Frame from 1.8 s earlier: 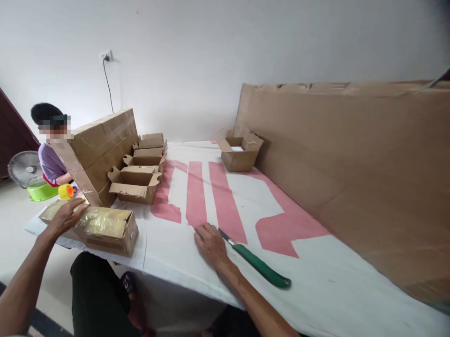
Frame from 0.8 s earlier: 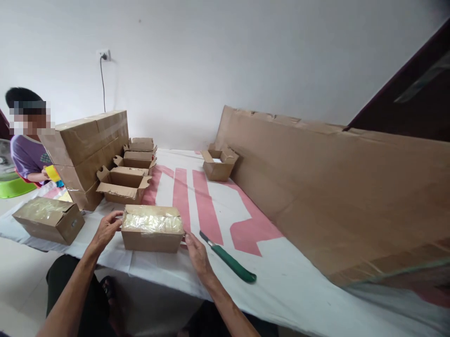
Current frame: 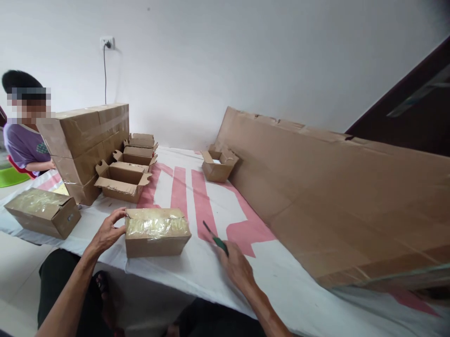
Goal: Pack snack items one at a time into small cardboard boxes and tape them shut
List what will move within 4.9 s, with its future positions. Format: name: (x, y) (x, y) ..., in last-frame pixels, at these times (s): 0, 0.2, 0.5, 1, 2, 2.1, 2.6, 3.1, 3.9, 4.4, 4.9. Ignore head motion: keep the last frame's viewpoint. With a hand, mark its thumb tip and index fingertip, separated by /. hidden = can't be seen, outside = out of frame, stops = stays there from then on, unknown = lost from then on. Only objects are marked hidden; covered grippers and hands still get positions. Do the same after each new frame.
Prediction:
small taped cardboard box: (157, 232) (157, 233) (158, 234) (158, 235) (155, 231) (154, 231) (154, 230) (154, 228) (154, 222) (158, 233) (159, 233)
green utility knife: (220, 243) (210, 220) (169, 217) (157, 214) (154, 206) (156, 205) (175, 205) (201, 210) (234, 246) (251, 256) (251, 256)
left hand: (132, 225)/(132, 218) (133, 227)/(134, 216) (135, 229)/(136, 216) (136, 229)/(137, 216) (133, 221)/(136, 213) (133, 221)/(135, 213) (132, 223)/(134, 214) (133, 222)/(133, 214) (135, 222)/(132, 200) (136, 241)/(133, 200) (141, 244)/(141, 205)
right hand: (218, 245)/(217, 246) (210, 223)/(205, 228) (170, 218)/(165, 220) (160, 213)/(156, 219) (155, 206)/(155, 209) (157, 206)/(158, 209) (172, 206)/(174, 210) (197, 210)/(198, 212) (223, 246)/(220, 237) (190, 239)/(182, 232) (169, 242)/(173, 238)

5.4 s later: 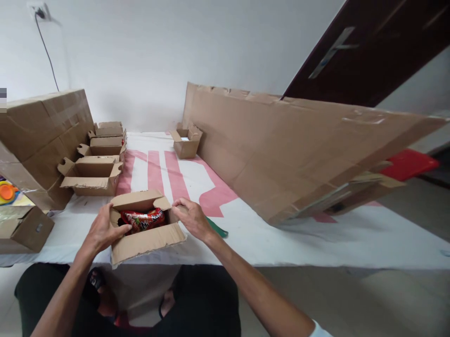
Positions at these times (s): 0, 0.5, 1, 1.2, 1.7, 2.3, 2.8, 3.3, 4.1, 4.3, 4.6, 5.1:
red snack packet: (143, 220) (143, 220) (143, 220) (143, 220) (141, 216) (143, 204) (137, 183) (142, 189) (133, 179) (133, 176) (132, 163) (129, 153)
left hand: (126, 225)/(118, 204) (121, 227)/(114, 209) (118, 218)/(117, 207) (110, 218)/(113, 204) (109, 221)/(115, 219) (130, 202)/(128, 201) (130, 193)/(130, 186) (136, 194)/(136, 186) (131, 188)/(130, 178) (131, 185)/(129, 174) (129, 177)/(125, 165) (129, 171)/(126, 158)
right hand: (173, 207)/(172, 210) (165, 213)/(162, 207) (172, 199)/(167, 190) (159, 209)/(157, 211) (156, 213)/(157, 219) (148, 181)/(142, 180) (138, 189)/(137, 180) (141, 179)/(143, 178) (137, 176)/(139, 175) (138, 174)/(140, 173) (139, 166)/(140, 161) (141, 160)/(140, 155)

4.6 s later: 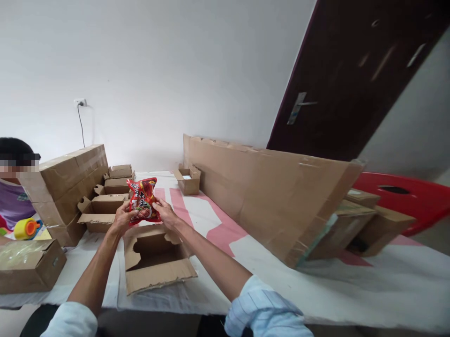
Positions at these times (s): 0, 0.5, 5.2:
red snack packet: (143, 200) (142, 194) (116, 212)
left hand: (141, 212)/(138, 201) (141, 207)/(138, 195) (113, 214)/(110, 211)

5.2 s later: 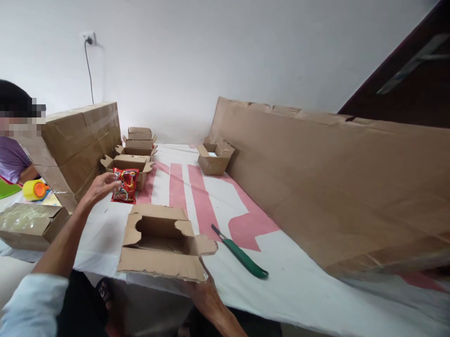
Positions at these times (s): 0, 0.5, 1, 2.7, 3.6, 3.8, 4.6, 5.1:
small taped cardboard box: hidden (117, 199) (119, 188) (113, 192) stops
small taped cardboard box: (31, 227) (31, 227) (31, 227) (103, 242) (148, 249) (148, 251) (146, 246) (147, 245)
red snack packet: (125, 185) (123, 168) stops
left hand: (121, 186)/(118, 182) (99, 209)/(104, 202) (110, 200)/(112, 192) (85, 232)/(75, 222) (118, 237)/(114, 231) (118, 240)/(113, 233) (113, 236)/(110, 238) (113, 238)/(114, 237)

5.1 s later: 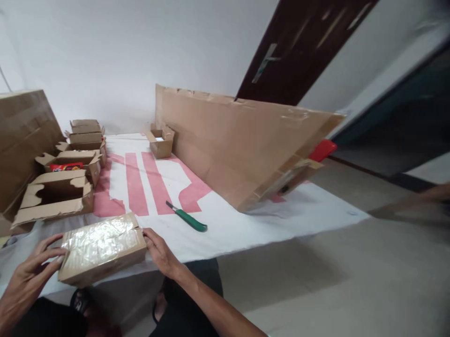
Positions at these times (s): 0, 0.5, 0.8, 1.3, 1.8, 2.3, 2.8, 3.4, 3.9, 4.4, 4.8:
small taped cardboard box: (103, 249) (107, 253) (109, 254) (110, 257) (110, 256) (112, 256) (111, 259) (109, 261) (112, 258) (111, 257) (113, 254)
green utility knife: (187, 218) (184, 221) (187, 216) (98, 235) (107, 237) (105, 242) (84, 247) (97, 248) (115, 234) (84, 249) (82, 244)
left hand: (61, 257)/(67, 254) (69, 261)/(69, 265) (69, 261)/(75, 258) (72, 268)/(75, 245) (68, 268)/(75, 261) (70, 271)/(78, 252) (71, 278)/(73, 248) (69, 278)/(71, 262) (71, 279)/(81, 257) (74, 276)/(82, 256) (77, 264)/(81, 255)
right hand: (143, 236)/(134, 234) (185, 227)/(185, 222) (190, 218)/(189, 221) (111, 229)/(120, 236) (119, 231)/(125, 237) (120, 237)/(121, 240) (101, 236)/(112, 241) (113, 241)/(123, 238) (124, 229)/(130, 234) (103, 238)/(110, 243) (99, 235)/(110, 238)

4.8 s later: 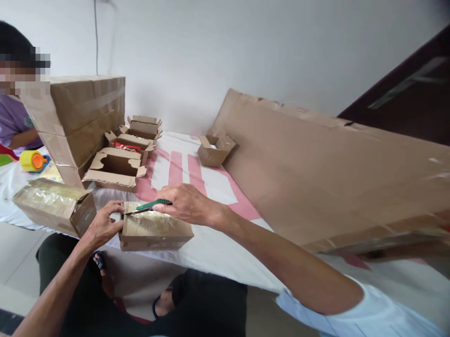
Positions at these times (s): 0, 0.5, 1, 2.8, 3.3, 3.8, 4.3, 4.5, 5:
small taped cardboard box: (155, 227) (155, 224) (156, 223) (162, 225) (163, 226) (162, 229) (164, 216) (165, 217) (167, 217)
green utility knife: (150, 205) (189, 205) hidden hidden (258, 207) (245, 233) (278, 243) stops
left hand: (126, 221)/(128, 216) (126, 218)/(128, 213) (132, 218)/(131, 213) (134, 223)/(140, 211) (140, 223)/(143, 208) (137, 240)/(137, 195) (145, 220)/(142, 187) (148, 215)/(141, 190) (148, 209)/(142, 193)
right hand: (155, 205)/(161, 212) (184, 207)/(191, 213) unknown

